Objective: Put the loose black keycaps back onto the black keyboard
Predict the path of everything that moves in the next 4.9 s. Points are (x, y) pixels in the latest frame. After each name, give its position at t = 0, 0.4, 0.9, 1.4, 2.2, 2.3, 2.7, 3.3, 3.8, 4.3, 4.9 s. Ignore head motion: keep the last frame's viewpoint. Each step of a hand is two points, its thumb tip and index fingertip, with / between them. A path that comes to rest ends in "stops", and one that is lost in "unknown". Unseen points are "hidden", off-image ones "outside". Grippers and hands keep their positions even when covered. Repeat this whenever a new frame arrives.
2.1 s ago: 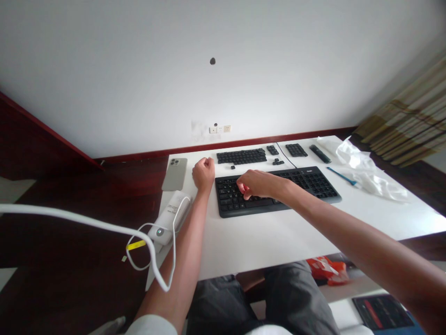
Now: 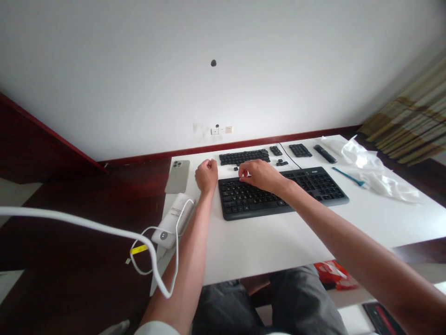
black keycap: (236, 168) (235, 168) (237, 172) (253, 190) (254, 200) (253, 199) hidden hidden hidden hidden hidden
right hand: (242, 179)/(241, 178) (237, 169)/(234, 169) (239, 174)/(235, 171) (256, 194)/(251, 190) (261, 199)/(252, 201) (261, 199)/(252, 201) (258, 199)/(255, 201) (259, 197)/(255, 198) (257, 198)/(256, 197) (250, 164)/(243, 161) (244, 168)/(239, 168)

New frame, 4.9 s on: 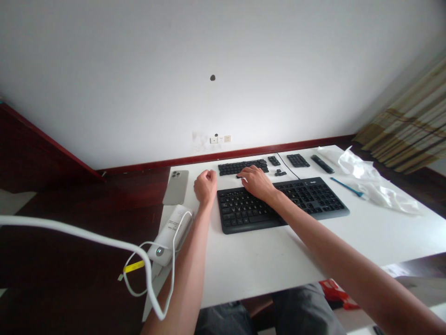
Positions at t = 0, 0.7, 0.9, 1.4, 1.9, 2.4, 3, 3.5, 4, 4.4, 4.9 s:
black keycap: (238, 177) (239, 179) (240, 184) (259, 204) (259, 210) (258, 211) hidden hidden hidden hidden hidden
right hand: (243, 179)/(238, 178) (241, 180)/(234, 179) (242, 187)/(239, 182) (261, 209)/(257, 204) (264, 211)/(256, 211) (265, 210)/(257, 213) (263, 212)/(261, 212) (264, 213)/(258, 204) stops

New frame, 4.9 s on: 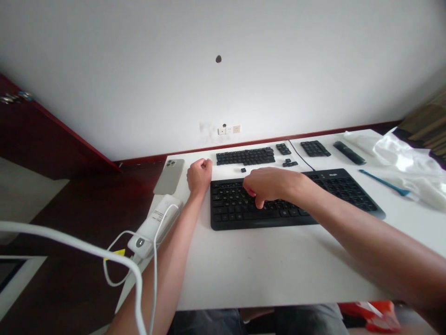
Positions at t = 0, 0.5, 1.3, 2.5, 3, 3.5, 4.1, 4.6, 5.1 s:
black keycap: (243, 170) (243, 169) (243, 166) (263, 201) hidden hidden hidden hidden hidden
right hand: (262, 207)/(255, 198) (248, 167)/(245, 167) (245, 169)/(237, 167) (275, 208)/(266, 205) (272, 211)/(263, 206) (270, 208)/(263, 205) (267, 208)/(256, 195) (270, 205)/(259, 195) (266, 197)/(258, 194)

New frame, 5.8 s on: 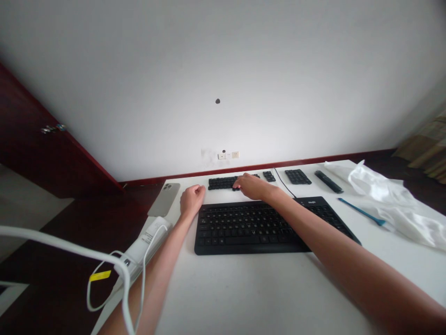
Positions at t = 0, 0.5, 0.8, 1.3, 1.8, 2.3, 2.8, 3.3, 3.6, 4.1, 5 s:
black keycap: (234, 189) (234, 190) (235, 193) (233, 194) (247, 207) (253, 229) hidden hidden hidden hidden hidden
right hand: (244, 189)/(233, 189) (240, 190)/(233, 191) (242, 191)/(234, 195) (237, 193)/(230, 195) (256, 212)/(248, 209) (261, 232)/(254, 231) (258, 232)/(253, 232) (261, 230)/(254, 235) (259, 230)/(252, 229) (258, 231)/(248, 223) (248, 187)/(244, 189)

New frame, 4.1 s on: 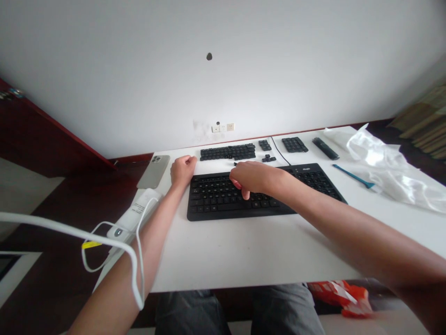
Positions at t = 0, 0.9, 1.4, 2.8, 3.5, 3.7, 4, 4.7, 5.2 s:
black keycap: (236, 164) (236, 164) (235, 165) (245, 189) hidden hidden hidden hidden hidden
right hand: (250, 198)/(241, 190) (242, 156)/(238, 159) (238, 167)/(235, 167) (254, 194)/(245, 191) (259, 198)/(247, 196) (257, 198)/(248, 198) (256, 199)/(249, 197) (257, 197)/(245, 191) (256, 199)/(248, 193)

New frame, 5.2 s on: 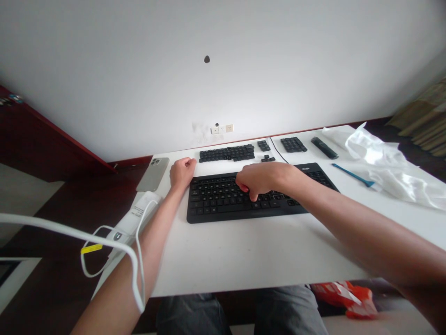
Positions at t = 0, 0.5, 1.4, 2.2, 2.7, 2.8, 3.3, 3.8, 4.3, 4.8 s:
black keycap: hidden hidden hidden hidden (235, 159) (235, 159) (234, 162) (234, 164) (249, 188) (250, 193)
right hand: (255, 200)/(247, 194) (246, 198)/(240, 193) (194, 239)/(183, 202) (209, 207)/(208, 211) (245, 154)/(234, 156) (243, 156)/(233, 159) (239, 160)/(233, 164) (237, 163)/(228, 163) (262, 189)/(249, 189) (266, 198)/(251, 195)

